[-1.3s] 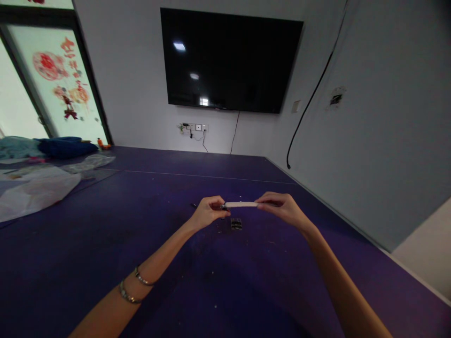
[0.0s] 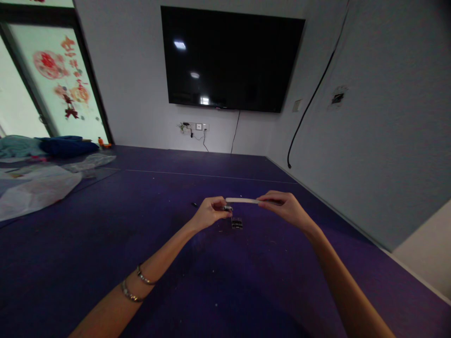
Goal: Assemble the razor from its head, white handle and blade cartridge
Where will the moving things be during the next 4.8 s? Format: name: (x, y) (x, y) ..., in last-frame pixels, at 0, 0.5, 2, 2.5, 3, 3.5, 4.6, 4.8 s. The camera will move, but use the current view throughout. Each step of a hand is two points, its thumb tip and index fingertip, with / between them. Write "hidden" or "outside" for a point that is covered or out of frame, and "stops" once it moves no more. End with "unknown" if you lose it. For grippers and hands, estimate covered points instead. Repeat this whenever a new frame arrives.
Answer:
white toothbrush: (250, 201) (255, 197) (240, 213) (236, 216) (236, 219) (238, 218) (232, 223) (239, 214)
razor handle with head: (227, 208) (227, 208) (222, 198) stops
left hand: (233, 216)/(229, 212) (233, 217)/(230, 211) (222, 196)/(226, 202) (223, 198)/(226, 202) (224, 200)/(226, 203) stops
right hand: (261, 205)/(256, 203) (263, 201)/(259, 200) (240, 219)/(236, 217) (234, 226)/(231, 224) (235, 227)/(232, 223) (236, 225)/(233, 222) (232, 228)/(229, 227) (236, 223)/(235, 220)

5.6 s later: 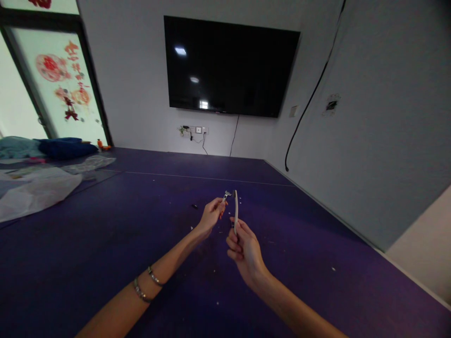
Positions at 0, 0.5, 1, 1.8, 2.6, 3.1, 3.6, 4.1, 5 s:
white toothbrush: (236, 217) (234, 220) (232, 223) (232, 227) (236, 226) (235, 225) (237, 221) (239, 219) (256, 198)
right hand: (234, 226)/(233, 225) (232, 227)/(231, 226) (233, 229)/(230, 229) (232, 233)/(229, 231) (235, 232)/(234, 232) (234, 233)/(232, 233) (234, 231)/(232, 230) (237, 227)/(236, 227) (256, 201)/(251, 209)

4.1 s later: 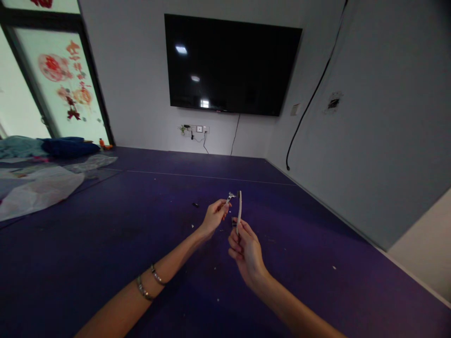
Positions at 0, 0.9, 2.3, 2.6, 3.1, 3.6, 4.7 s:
white toothbrush: (240, 217) (256, 197) (249, 206) (246, 206) (249, 206) (253, 204) (234, 211)
right hand: (237, 225)/(236, 225) (256, 200)/(251, 208) (252, 202)/(254, 218) (251, 203)/(253, 218) (254, 204)/(257, 219) (259, 201)/(262, 216) (235, 219)/(230, 227)

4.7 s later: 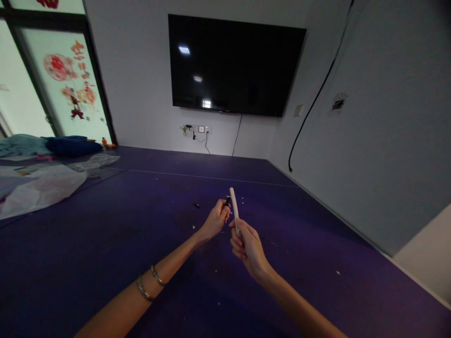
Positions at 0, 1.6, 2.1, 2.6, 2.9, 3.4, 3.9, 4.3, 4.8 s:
white toothbrush: (236, 213) (231, 218) (228, 223) (232, 222) (229, 224) (231, 224) (235, 217) (234, 218) (229, 226)
right hand: (237, 221)/(232, 229) (231, 226)/(225, 236) (230, 227)/(225, 236) (233, 227)/(227, 236) (232, 228)/(226, 237) (233, 229)/(227, 237) (235, 226)/(230, 234) (234, 226)/(229, 234) (231, 229)/(226, 238)

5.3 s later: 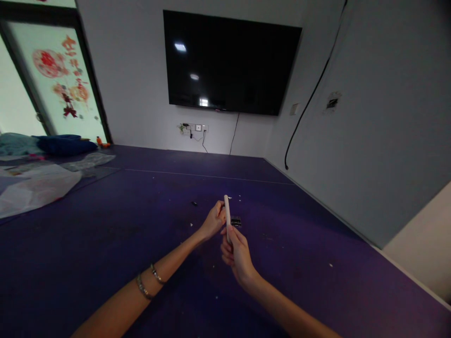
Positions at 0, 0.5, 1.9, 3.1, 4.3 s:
white toothbrush: (228, 221) (231, 216) (234, 200) (236, 205) (241, 208)
razor handle with head: (225, 205) (225, 204) (217, 220) (220, 223) (224, 224)
left hand: (228, 209)/(228, 210) (228, 208)/(226, 210) (225, 214)/(220, 218) (226, 220)/(225, 219) (230, 220)/(229, 219)
right hand: (229, 225)/(225, 234) (231, 224)/(227, 233) (239, 201)/(237, 205) (238, 205)/(239, 211) (244, 206)/(245, 211)

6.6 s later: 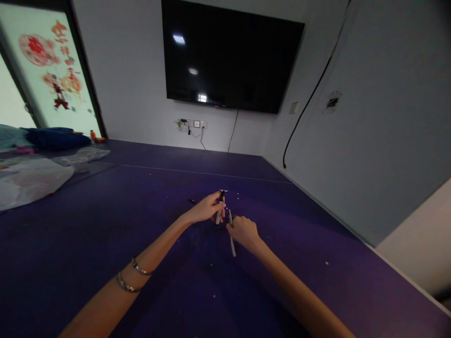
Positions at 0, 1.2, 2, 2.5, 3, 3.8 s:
dark blade cartridge: (234, 217) (234, 217) (232, 217) (234, 208) (234, 204) (231, 199)
left hand: (227, 205)/(225, 205) (227, 209)/(226, 208) (227, 209)/(226, 209) (228, 210)/(226, 210) (229, 214)/(226, 211) (233, 217)/(224, 219)
right hand: (231, 223)/(234, 226) (239, 217)/(235, 217) (235, 219)/(233, 219) (237, 210)/(234, 210) (241, 207)/(233, 205) (238, 203)/(230, 199)

